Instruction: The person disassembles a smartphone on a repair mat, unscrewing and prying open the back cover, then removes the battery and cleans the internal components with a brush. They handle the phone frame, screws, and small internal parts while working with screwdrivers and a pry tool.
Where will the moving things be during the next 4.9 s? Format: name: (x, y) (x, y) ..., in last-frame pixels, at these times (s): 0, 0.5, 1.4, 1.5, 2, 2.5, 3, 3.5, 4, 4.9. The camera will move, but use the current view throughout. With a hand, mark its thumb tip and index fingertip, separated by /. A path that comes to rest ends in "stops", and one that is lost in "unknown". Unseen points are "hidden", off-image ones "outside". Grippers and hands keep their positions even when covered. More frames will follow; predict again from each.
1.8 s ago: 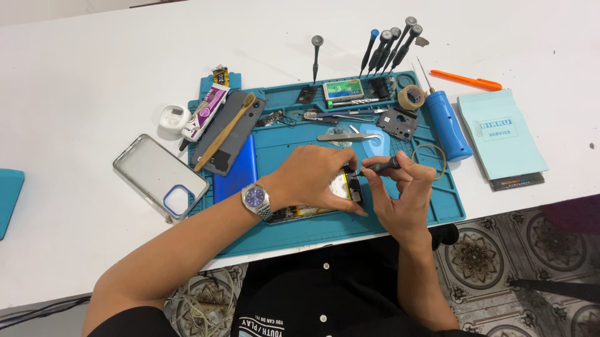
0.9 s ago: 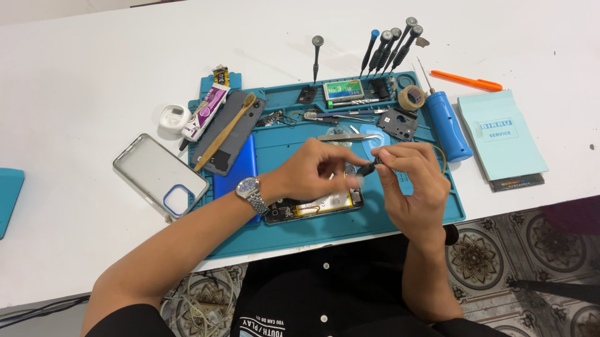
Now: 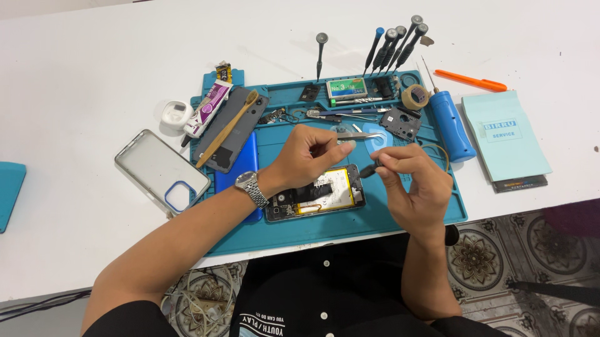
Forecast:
dark precision screwdriver: (370, 169) (374, 165) (379, 164) (380, 164) (399, 160) (396, 144) (372, 158) (369, 156) (362, 164) (360, 163)
left hand: (349, 149)/(321, 167) (350, 188)/(349, 177) (348, 191)/(348, 177) (348, 192)/(348, 177) (353, 167)/(351, 161) (344, 151)/(342, 147) (344, 147)/(341, 145) (356, 162)/(364, 151) (353, 158)/(364, 164) (339, 166)/(362, 141)
right hand: (375, 163)/(387, 165) (390, 157)/(398, 153) (401, 154)/(407, 151) (404, 153)/(409, 151) (433, 151)/(438, 151) (386, 149)/(407, 131) (370, 161)/(393, 144) (366, 161)/(383, 145) (369, 156)/(372, 151) (365, 156)/(372, 153)

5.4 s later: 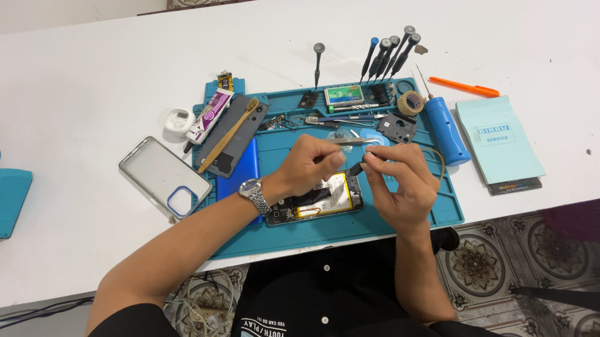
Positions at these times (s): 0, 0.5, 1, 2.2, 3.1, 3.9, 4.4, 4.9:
dark precision screwdriver: (357, 168) (358, 169) (359, 167) (415, 157) (379, 150) (367, 156) (370, 158) (358, 162)
left hand: (346, 157)/(329, 174) (342, 151)/(324, 164) (339, 140)/(333, 147) (344, 158)/(338, 153) (306, 107)/(320, 130) (314, 109)/(325, 137) stops
right hand: (362, 161)/(369, 158) (363, 162)/(370, 158) (366, 160)/(372, 156) (431, 145)/(435, 141) (382, 149)/(386, 138) (371, 153)/(377, 150) (379, 150)/(384, 150) (365, 161)/(371, 157)

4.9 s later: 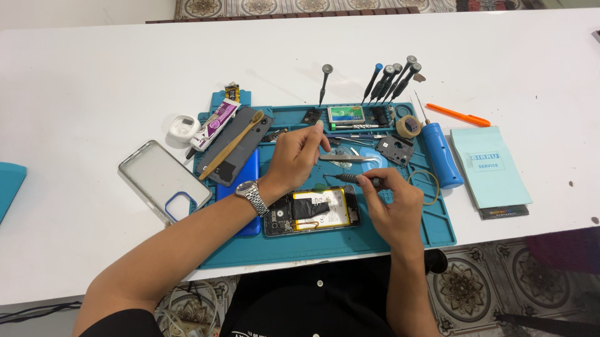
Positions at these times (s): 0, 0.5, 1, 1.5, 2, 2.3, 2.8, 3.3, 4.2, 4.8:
dark precision screwdriver: (354, 179) (347, 177) (342, 175) (335, 179) (358, 168) (358, 169) (338, 176) (341, 175) (335, 174) (342, 174)
left hand: (320, 126)/(326, 154) (320, 125)/(326, 154) (320, 124)/(326, 154) (317, 123)/(325, 152) (335, 150)/(334, 148) (339, 178)/(337, 158) (320, 198)/(339, 135) (319, 131)/(319, 139) (318, 182)/(313, 168) (318, 172)/(315, 166)
right hand: (361, 178)/(367, 175) (351, 183)/(355, 175) (348, 182)/(350, 170) (340, 188)/(339, 173) (367, 170)/(370, 163) (366, 170)/(368, 166) (345, 183)/(347, 172) (347, 181)/(349, 170) (341, 180)/(342, 169) (348, 178)/(350, 168)

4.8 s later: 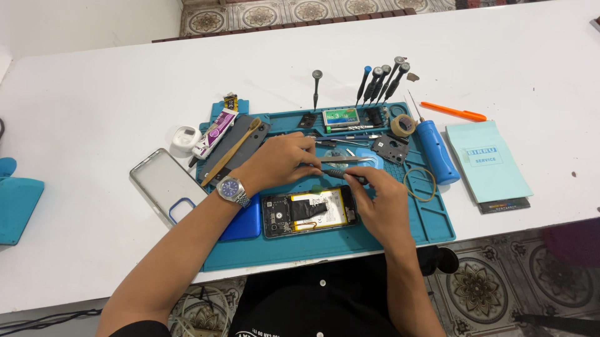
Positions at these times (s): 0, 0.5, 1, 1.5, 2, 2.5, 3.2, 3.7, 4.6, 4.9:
smartphone with exposed internals: (309, 212) (309, 212) (309, 212) (309, 212) (309, 212) (309, 212) (311, 213) (316, 211) (307, 205) (289, 217)
dark precision screwdriver: (340, 175) (365, 169) (375, 177) (390, 173) (365, 177) (366, 172) (416, 201) stops
curved metal tweezers: (345, 159) (345, 159) (347, 159) (349, 157) (348, 146) (353, 151) (339, 136) stops
left hand: (319, 175)/(315, 169) (317, 166)/(314, 163) (322, 161)/(319, 158) (328, 165)/(318, 159) (333, 154)/(320, 151) (335, 157)/(325, 153) (317, 135)/(309, 133) (311, 130)/(302, 130) (272, 222)/(277, 186) (253, 215)/(275, 201)
right hand: (348, 179)/(349, 169) (387, 164)/(391, 163) (384, 164)/(393, 162) (390, 161)/(382, 166) (360, 175)/(366, 168) (367, 174)/(385, 154) (323, 239)/(330, 190) (323, 245)/(334, 193) (308, 217)/(331, 204) (345, 205)/(357, 176)

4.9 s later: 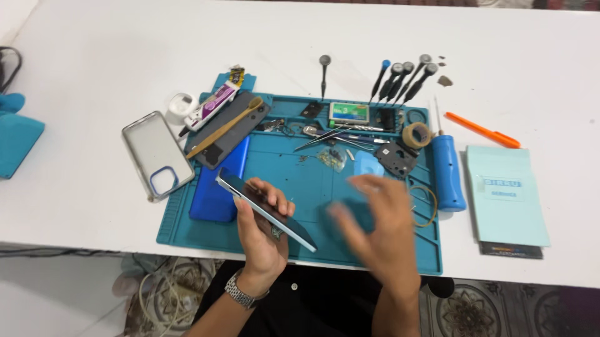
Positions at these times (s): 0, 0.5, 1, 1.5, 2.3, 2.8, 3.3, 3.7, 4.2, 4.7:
smartphone with exposed internals: (266, 211) (274, 208) (282, 206) (286, 207) (289, 219) (292, 218) (293, 219) (292, 218) (287, 216) (312, 210)
blue plastic pry tool: (367, 165) (364, 171) (381, 165) (361, 183) (310, 201) (314, 200) (319, 194) (312, 194) (307, 207) (346, 206)
left hand: (235, 199)/(263, 189) (242, 189)/(273, 187) (251, 187)/(280, 183) (259, 189)/(283, 183) (278, 197)/(292, 192) (285, 199)/(296, 187) (289, 202)/(297, 186) (285, 198)/(296, 185) (275, 193)/(289, 187) (326, 209)/(315, 188)
right hand: (334, 209)/(353, 181) (355, 191)/(372, 169) (380, 176)/(392, 158) (345, 185)/(367, 186) (311, 197)/(308, 191) (315, 195)/(313, 191) (312, 191)/(315, 179) (304, 192)/(309, 181) (301, 206)/(305, 199) (350, 196)/(335, 196)

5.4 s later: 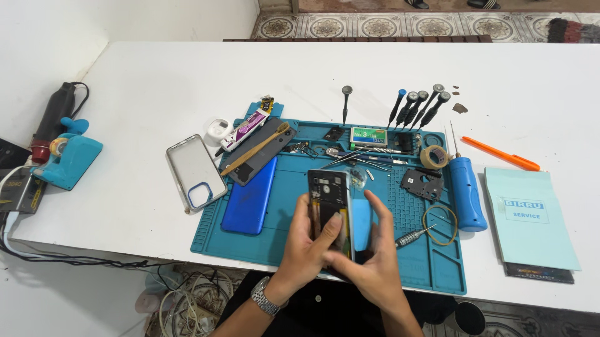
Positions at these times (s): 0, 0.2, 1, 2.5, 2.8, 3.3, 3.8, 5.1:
smartphone with exposed internals: (331, 220) (347, 220) (318, 213) (311, 210) (307, 210) (320, 216) (335, 223) (356, 236)
blue plastic pry tool: (362, 223) (377, 225) (348, 242) (345, 251) (340, 253) (353, 248) (364, 244) (391, 243)
left hand: (338, 216)/(332, 197) (352, 223)/(339, 182) (319, 205)/(328, 204) (313, 203)/(320, 201) (312, 200)/(317, 204) (317, 207)/(327, 204) (333, 217)/(337, 215) (358, 239)/(347, 232)
right hand: (326, 254)/(367, 194) (343, 242)/(382, 196) (343, 251)/(347, 218) (339, 262)/(342, 230) (334, 264)/(335, 234) (347, 251)/(350, 224) (359, 244)/(366, 219) (390, 241)/(405, 220)

